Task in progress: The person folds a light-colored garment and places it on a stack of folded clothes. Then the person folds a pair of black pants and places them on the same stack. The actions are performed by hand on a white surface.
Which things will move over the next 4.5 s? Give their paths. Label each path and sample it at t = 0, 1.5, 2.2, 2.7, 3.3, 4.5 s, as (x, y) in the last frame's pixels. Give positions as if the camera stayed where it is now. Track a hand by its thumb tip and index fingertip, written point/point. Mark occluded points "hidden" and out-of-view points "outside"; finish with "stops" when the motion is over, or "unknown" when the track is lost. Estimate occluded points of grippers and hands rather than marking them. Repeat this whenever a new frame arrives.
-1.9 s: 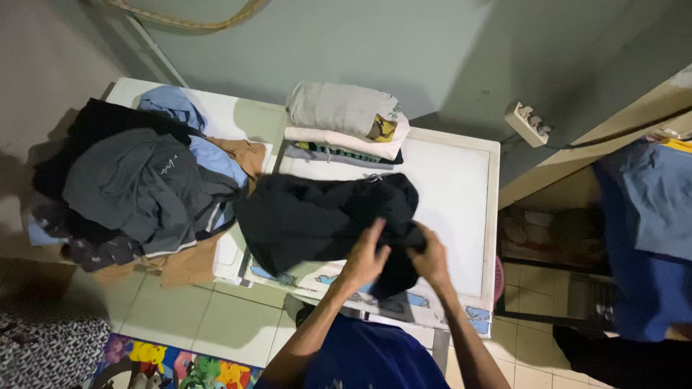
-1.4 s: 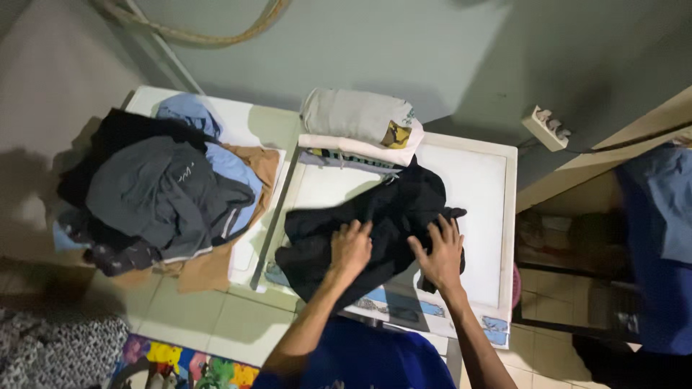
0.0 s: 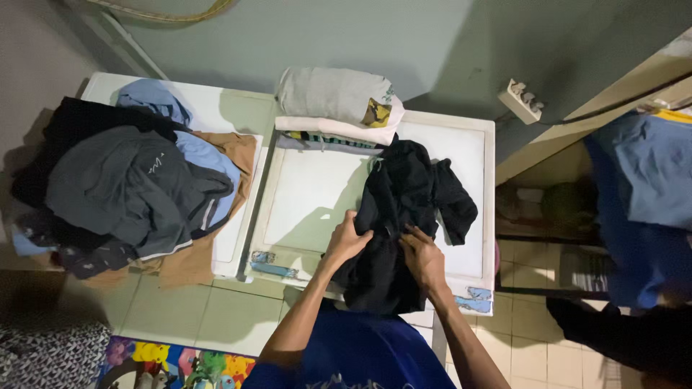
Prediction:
black drawstring shorts: (398, 225) (407, 223) (378, 237) (380, 234) (382, 234) (380, 223)
left hand: (371, 232)/(356, 215) (397, 235)/(406, 207) (360, 247)/(360, 218) (376, 202)/(366, 185) (384, 196)/(360, 166) (382, 197)/(363, 165)
right hand: (403, 242)/(403, 235) (435, 242)/(434, 209) (389, 254)/(392, 218) (420, 196)/(430, 181) (423, 200)/(413, 191) (448, 193)/(452, 180)

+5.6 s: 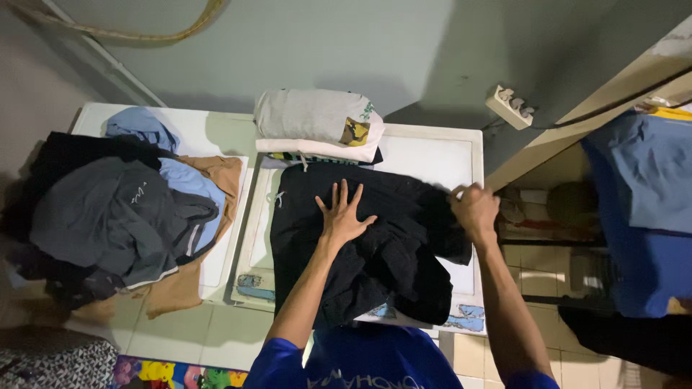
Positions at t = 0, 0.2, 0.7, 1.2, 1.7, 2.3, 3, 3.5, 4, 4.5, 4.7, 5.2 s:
left hand: (376, 219)/(360, 185) (376, 219)/(360, 188) (367, 210)/(344, 180) (368, 225)/(355, 201) (371, 274)/(349, 227) (348, 277)/(344, 228) (351, 298)/(339, 239) (366, 289)/(340, 240) (355, 299)/(345, 236) (386, 311)/(385, 295) (374, 301)/(389, 287) (373, 298)/(388, 287)
right hand: (452, 196)/(455, 193) (461, 175)/(461, 167) (423, 203)/(440, 180) (422, 225)/(428, 210) (406, 295)/(427, 238) (460, 269)/(469, 255) (472, 266)/(476, 265) (439, 278)/(442, 263) (460, 263)/(466, 254) (425, 301)/(440, 282) (433, 305)/(460, 276) (474, 291)/(477, 274)

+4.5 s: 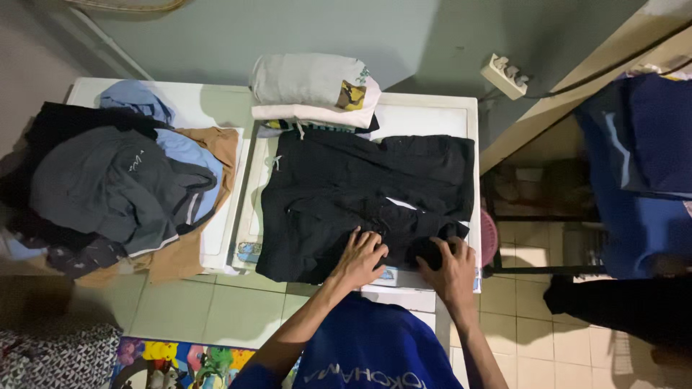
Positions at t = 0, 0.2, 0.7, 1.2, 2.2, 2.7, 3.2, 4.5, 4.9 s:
left hand: (383, 271)/(382, 256) (371, 262)/(385, 247) (370, 257)/(384, 247) (409, 210)/(410, 208) (419, 233)/(421, 221) (378, 263)/(394, 247) (378, 241)/(382, 230) (368, 172)/(358, 146) (367, 179)/(353, 141)
right hand: (421, 258)/(435, 239) (428, 261)/(455, 232) (469, 248)/(471, 232) (446, 226)/(449, 216) (449, 225)/(460, 210) (418, 262)/(425, 246) (421, 251)/(430, 246) (408, 181)/(414, 173) (392, 167)/(408, 141)

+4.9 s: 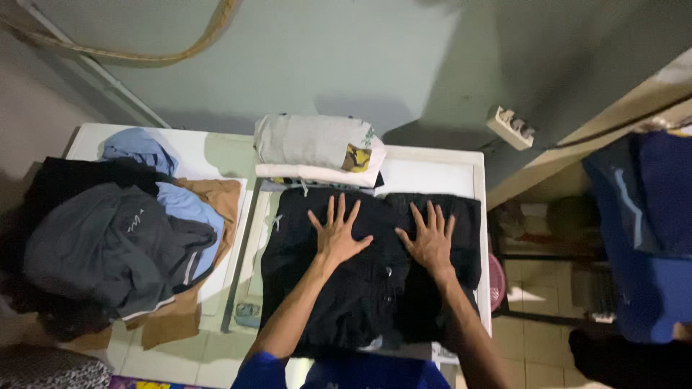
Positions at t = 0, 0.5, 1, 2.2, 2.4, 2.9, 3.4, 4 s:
left hand: (371, 241)/(357, 202) (368, 232)/(347, 203) (367, 203)/(370, 190) (369, 270)/(358, 246) (370, 269)/(353, 243) (372, 269)/(357, 236) (373, 268)/(360, 235) (384, 267)/(374, 237)
right hand: (397, 231)/(413, 204) (402, 230)/(423, 207) (395, 204)/(398, 191) (404, 278)/(415, 251) (407, 282)/(419, 256) (415, 287)/(423, 260) (417, 298)/(421, 273) (422, 303)/(428, 282)

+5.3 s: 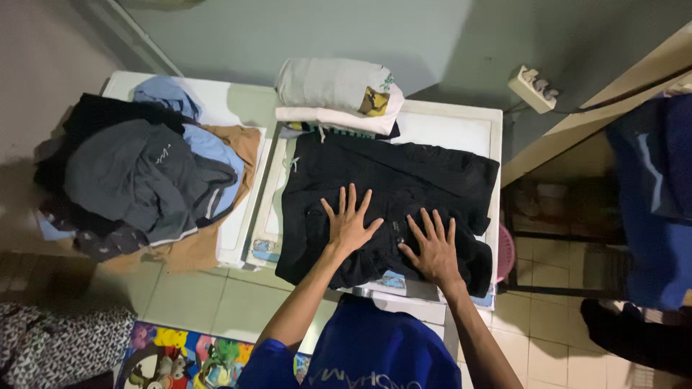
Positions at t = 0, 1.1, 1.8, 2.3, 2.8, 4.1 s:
black drawstring shorts: (387, 214) (387, 209) (389, 208) (385, 195) (385, 194) (388, 170)
left hand: (381, 220)/(368, 190) (387, 239)/(381, 207) (364, 263)/(378, 234) (337, 228)/(337, 221) (324, 224)/(333, 207) (327, 141)/(326, 130)
right hand: (400, 244)/(410, 215) (389, 266)/(400, 227) (412, 260)/(404, 242) (443, 240)/(451, 242) (466, 235)/(469, 229) (473, 151)/(480, 148)

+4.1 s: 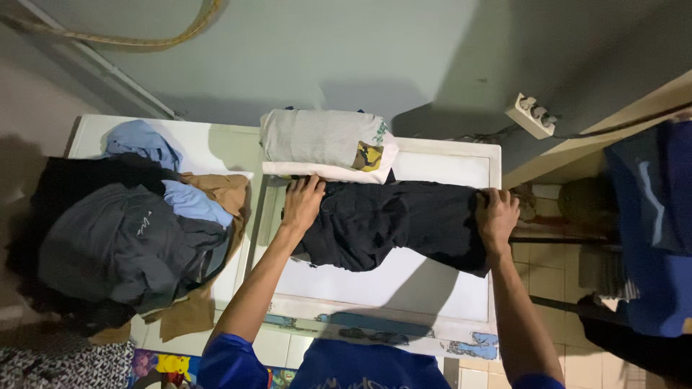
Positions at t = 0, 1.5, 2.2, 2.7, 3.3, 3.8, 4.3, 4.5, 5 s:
black drawstring shorts: (389, 221) (384, 257) (378, 254) (377, 256) (375, 254) (375, 251) stops
left hand: (322, 195)/(321, 183) (362, 255)/(347, 229) (342, 259)/(339, 229) (376, 269)/(373, 243) (366, 267)/(362, 239) (368, 262)/(365, 235) (389, 231)/(394, 219) (391, 221)/(392, 214) (387, 218)/(390, 211)
right hand: (480, 196)/(486, 193) (423, 267)/(440, 248) (432, 275)/(442, 251) (405, 270)/(418, 246) (422, 272)/(431, 251) (421, 266)/(432, 246) (407, 225)/(409, 214) (410, 218)/(411, 215) (463, 224)/(471, 208)

